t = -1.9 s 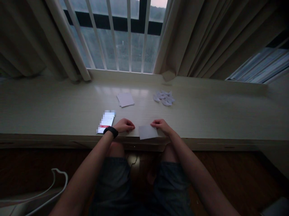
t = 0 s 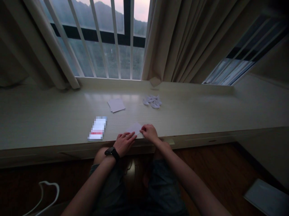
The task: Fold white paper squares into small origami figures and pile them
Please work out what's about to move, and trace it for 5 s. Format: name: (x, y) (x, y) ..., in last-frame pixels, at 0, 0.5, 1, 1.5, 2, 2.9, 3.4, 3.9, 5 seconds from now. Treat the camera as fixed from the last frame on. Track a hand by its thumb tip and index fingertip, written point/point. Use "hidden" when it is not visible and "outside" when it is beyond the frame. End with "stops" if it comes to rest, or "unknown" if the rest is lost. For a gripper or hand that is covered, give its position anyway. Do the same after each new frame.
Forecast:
left hand: (134, 142)/(138, 137) (131, 143)/(135, 140) (134, 137)/(137, 134) (136, 134)/(138, 132) (127, 124)/(127, 122) (132, 122)/(133, 122) (136, 126)/(135, 128) (134, 125)/(134, 127) (133, 124)/(132, 124)
right hand: (141, 131)/(142, 131) (144, 128)/(144, 129) (141, 132)/(139, 126) (142, 131)/(139, 128) (142, 130)/(139, 128) (139, 122)/(139, 123) (139, 122)/(141, 122) (138, 119)/(138, 120) (136, 123)/(136, 124)

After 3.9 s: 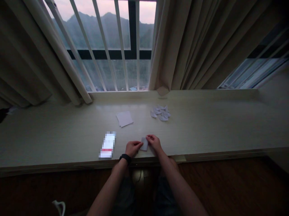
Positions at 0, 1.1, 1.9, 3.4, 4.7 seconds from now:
right hand: (147, 137)/(146, 137) (145, 140)/(145, 141) (144, 144)/(146, 143) (143, 140)/(144, 141) (142, 141)/(144, 142)

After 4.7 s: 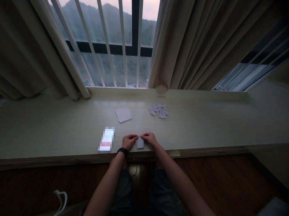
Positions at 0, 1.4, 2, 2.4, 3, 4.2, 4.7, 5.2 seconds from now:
white folded paper sheet: (140, 142) (141, 142) (140, 140) (140, 140) (140, 139) (140, 146) (141, 150) (140, 141)
left hand: (139, 137)/(138, 137) (138, 137)/(137, 137) (139, 138)/(137, 140) (139, 138)/(137, 140) (138, 137)/(136, 139) (140, 139)/(139, 141) (141, 141)/(140, 143) (137, 135)/(135, 139)
right hand: (141, 136)/(142, 137) (141, 137)/(143, 140) (140, 140)/(142, 141) (141, 138)/(143, 140) (141, 137)/(142, 138) (140, 141)/(141, 142) (142, 144)/(142, 144) (149, 143)/(149, 144)

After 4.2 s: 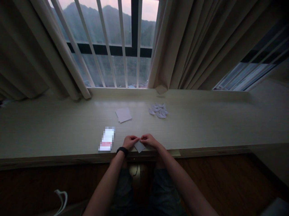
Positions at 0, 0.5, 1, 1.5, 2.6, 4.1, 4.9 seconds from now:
white folded paper sheet: (140, 146) (141, 149) (140, 141) (142, 142) (145, 141) (143, 139) (142, 140)
right hand: (140, 141)/(141, 142) (142, 144)/(142, 144) (149, 143)/(149, 144) (143, 137)/(144, 140) (146, 135)/(147, 138) (145, 142)/(146, 138) (145, 144)/(146, 136)

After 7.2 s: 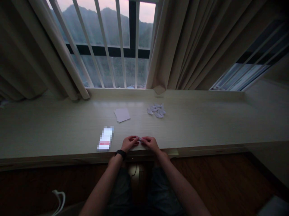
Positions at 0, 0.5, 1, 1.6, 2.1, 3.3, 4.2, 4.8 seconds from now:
left hand: (138, 138)/(138, 138) (138, 139)/(135, 140) (137, 139)/(136, 139) (138, 145)/(142, 141) (137, 144)/(141, 141) (139, 139)/(138, 139) stops

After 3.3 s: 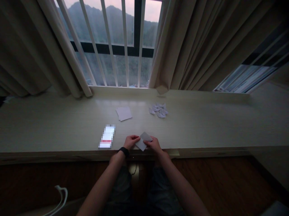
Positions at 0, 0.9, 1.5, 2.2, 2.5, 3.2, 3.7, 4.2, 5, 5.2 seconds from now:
left hand: (140, 139)/(140, 138) (140, 138)/(140, 138) (139, 140)/(139, 138) (140, 138)/(140, 139) (143, 140)/(143, 140) (142, 140)/(142, 140) (143, 140)/(142, 139) (143, 141)/(141, 140) (137, 135)/(137, 134) (139, 136)/(138, 133)
right hand: (144, 141)/(145, 140) (145, 142)/(144, 141) (146, 142)/(144, 140) (147, 142)/(145, 139) (146, 140)/(145, 136) (147, 140)/(147, 140) (147, 138)/(148, 138) (148, 139)/(148, 140) (139, 146)/(141, 137) (141, 145)/(142, 137)

